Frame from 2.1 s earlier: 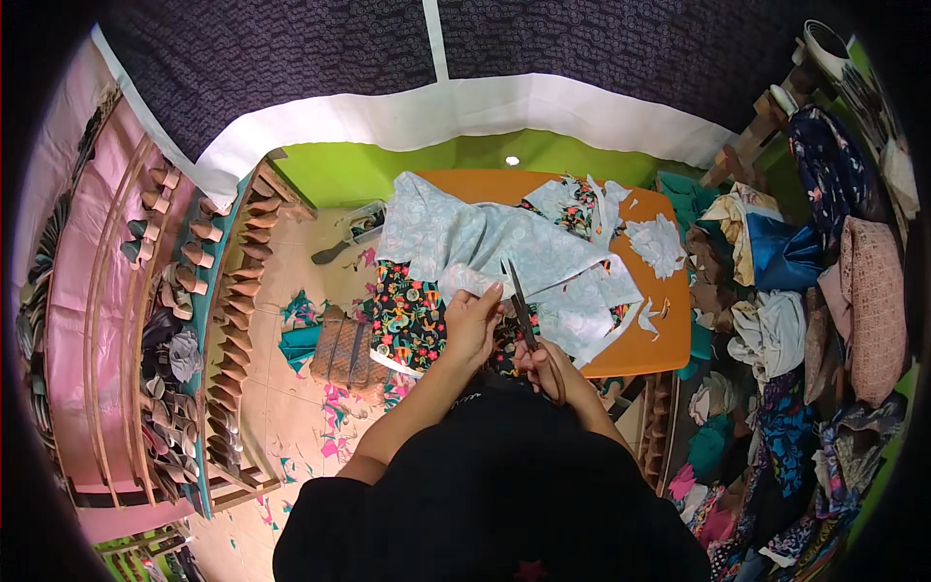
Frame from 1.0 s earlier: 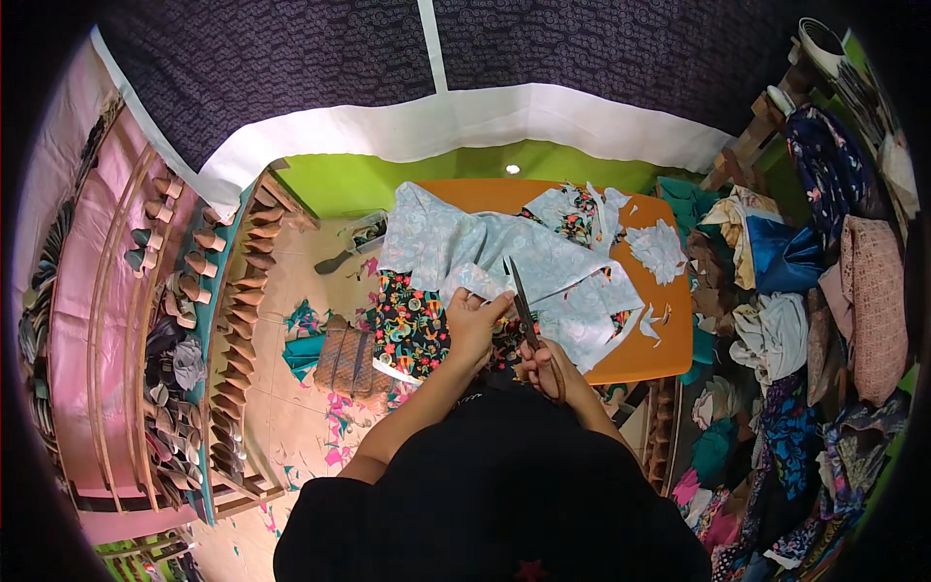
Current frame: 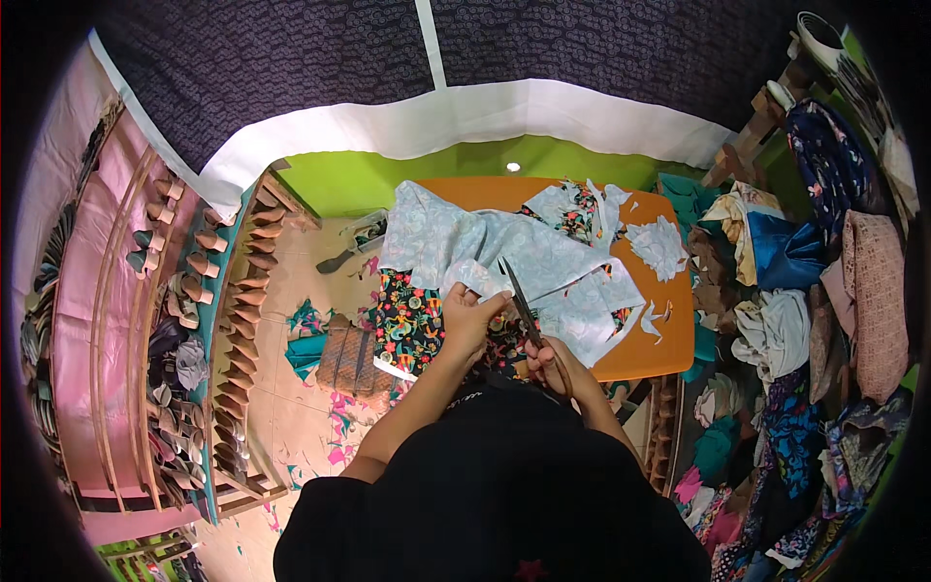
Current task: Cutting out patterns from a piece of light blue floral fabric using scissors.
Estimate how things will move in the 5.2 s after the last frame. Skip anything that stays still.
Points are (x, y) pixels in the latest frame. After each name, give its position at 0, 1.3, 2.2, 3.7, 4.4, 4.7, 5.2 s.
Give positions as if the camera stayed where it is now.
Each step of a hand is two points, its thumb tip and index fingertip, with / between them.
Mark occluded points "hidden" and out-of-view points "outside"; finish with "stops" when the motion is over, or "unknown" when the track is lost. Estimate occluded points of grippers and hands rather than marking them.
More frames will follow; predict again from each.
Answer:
left hand: (505, 294)/(490, 282) (500, 307)/(484, 287) (506, 315)/(493, 290) (507, 310)/(491, 290) (503, 298)/(484, 306) stops

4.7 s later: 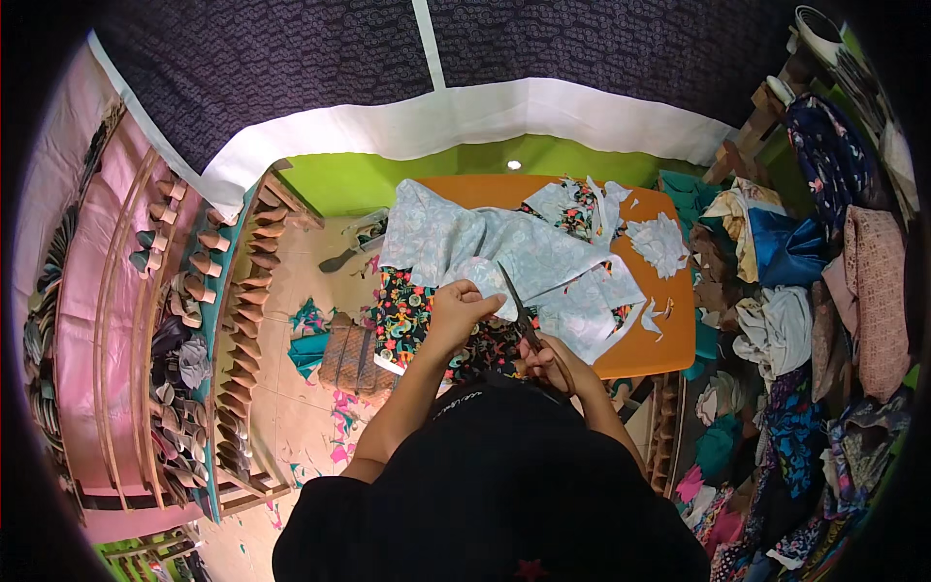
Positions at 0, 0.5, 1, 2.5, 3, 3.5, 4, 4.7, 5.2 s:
left hand: (503, 297)/(479, 304) (499, 297)/(482, 302) (503, 296)/(481, 301) (507, 298)/(483, 309) (506, 295)/(482, 306) (504, 295)/(480, 307) (505, 295)/(484, 308) (491, 287)/(484, 289) (502, 294)/(496, 294)

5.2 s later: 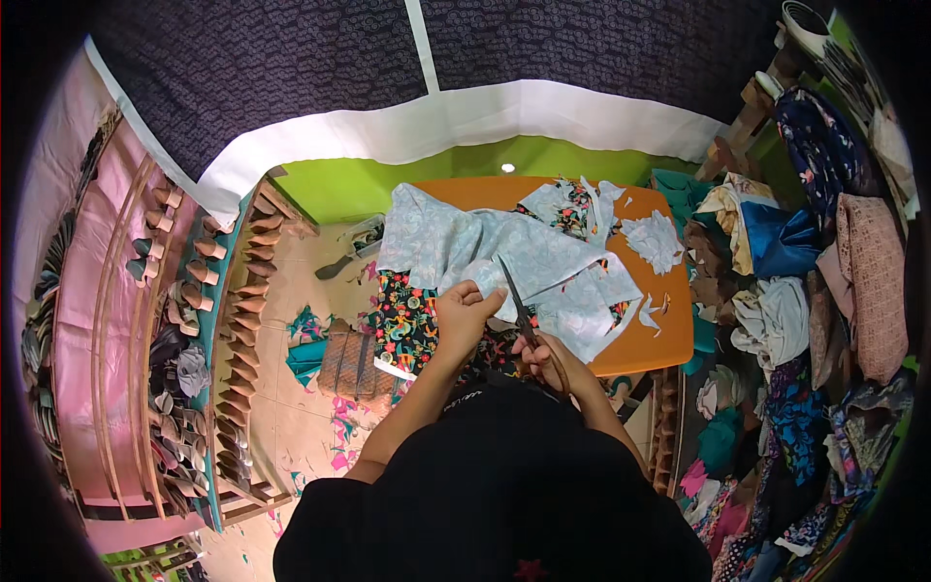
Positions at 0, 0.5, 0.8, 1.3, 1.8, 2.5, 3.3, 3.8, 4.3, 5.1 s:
large metal scissors with brown handles: (527, 329) (522, 334) (519, 333) (513, 333) (515, 332) (515, 331) (516, 333) (514, 328) (520, 316) (566, 296)
small light blue fabric cutout: hidden hidden hidden hidden hidden hidden (481, 293) (483, 297) (491, 303) (513, 324)
left hand: (502, 292)/(496, 292) (493, 289)/(488, 290) (492, 292)/(487, 293) (486, 293)/(482, 292) (486, 290)/(481, 294) (490, 294)/(476, 304) (492, 295)/(481, 305) (493, 295)/(478, 311) (494, 291)/(486, 305) (515, 309)/(512, 316)
right hand: (542, 348)/(521, 353) (519, 353)/(519, 353) (515, 354)/(516, 354) (535, 350)/(506, 356) (512, 350)/(519, 359) (512, 351)/(524, 361) (510, 353)/(515, 355) (506, 349)/(520, 343) (501, 347)/(522, 347) (527, 317)/(545, 316)

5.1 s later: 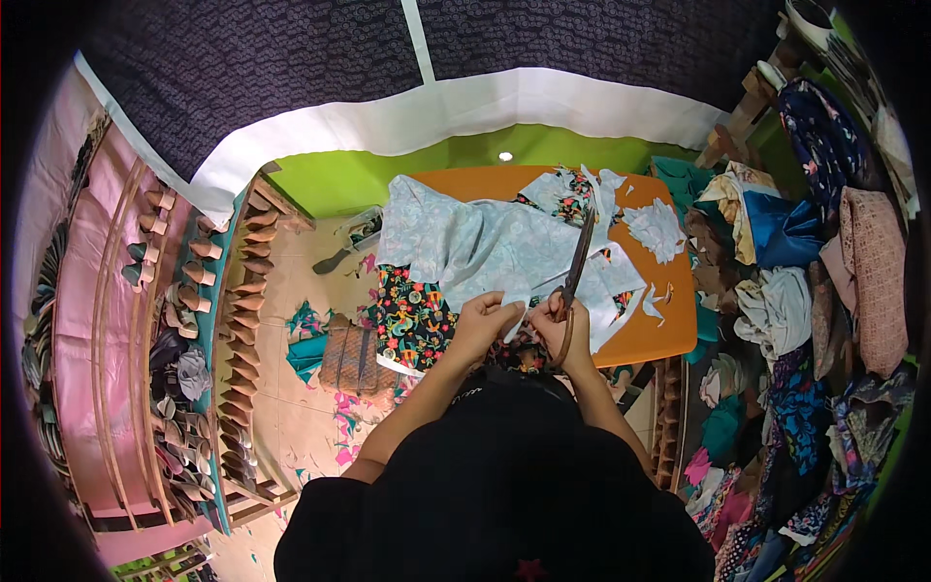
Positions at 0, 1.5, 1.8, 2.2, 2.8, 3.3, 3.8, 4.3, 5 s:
large metal scissors with brown handles: (570, 288) (637, 297) (671, 276) (688, 238) (668, 273) (585, 301) (556, 287) (574, 271) (587, 268)
small light blue fabric cutout: (518, 319) (611, 323) (652, 288) (664, 228) stops
left hand: (520, 303)/(516, 310) (581, 288)/(585, 297) (614, 261)/(605, 249) (636, 225)/(630, 218) (537, 249)/(537, 244) (501, 325)/(490, 300) (496, 287)/(494, 285) (451, 281)/(462, 283) (487, 259)/(488, 256)
right hand: (532, 311)/(550, 310) (608, 320)/(624, 316) (648, 293)/(658, 291) (679, 243)/(676, 245) (649, 282)/(651, 285) (574, 315)/(578, 321) (539, 319)/(557, 311) (545, 283)/(562, 284) (536, 287)/(561, 280)

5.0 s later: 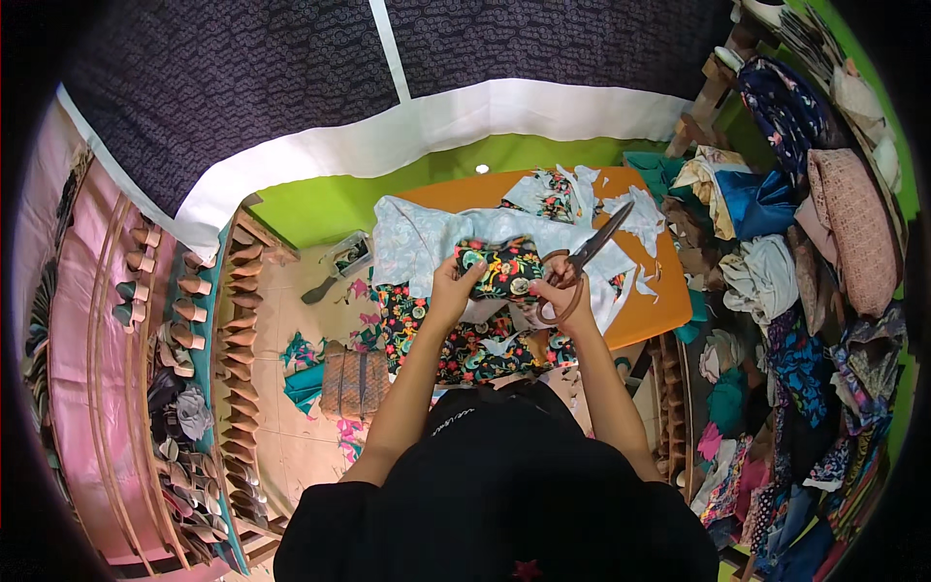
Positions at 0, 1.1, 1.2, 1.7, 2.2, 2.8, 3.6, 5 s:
large metal scissors with brown handles: (579, 260) (595, 220) (599, 219) (600, 237) (601, 234) (600, 233) (617, 238) (599, 293)
light blue floral fabric with dark printed side: (487, 282) (502, 270) (502, 271) (505, 270) (501, 271) stops
left hand: (484, 263)/(484, 260) (521, 260)/(519, 264) (509, 254)/(508, 260) (497, 252)/(494, 232) (503, 272)/(482, 238) (504, 305)/(499, 279) (491, 269)/(479, 241) (502, 258)/(498, 261)
right hand: (534, 284)/(556, 275) (571, 229)/(568, 229) (577, 226)/(572, 229) (570, 252)/(582, 257) (564, 256)/(580, 253) (559, 263)/(582, 254) (569, 247)/(591, 245) (609, 292)/(586, 312)

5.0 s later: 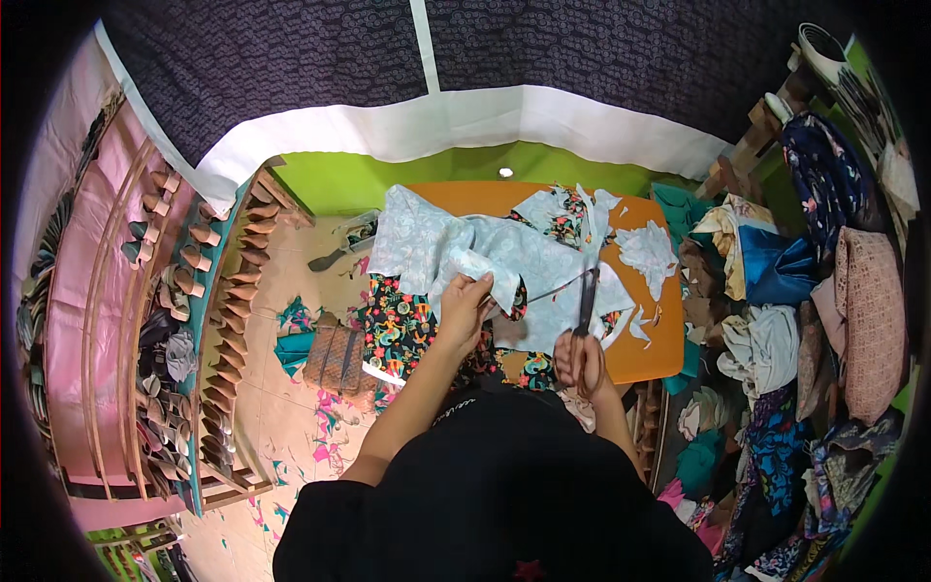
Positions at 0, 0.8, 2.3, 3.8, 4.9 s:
large metal scissors with brown handles: (582, 329) (532, 334) (524, 342) (552, 355) (543, 363)
left hand: (487, 275)/(483, 276) (505, 298)/(490, 272) (499, 310)/(491, 292) (463, 289)/(457, 284) (499, 307)/(482, 265)
right hand: (592, 330)/(565, 345) (555, 348)/(513, 357) (530, 368)/(524, 365) (537, 402)/(564, 361) (563, 374)/(526, 378)

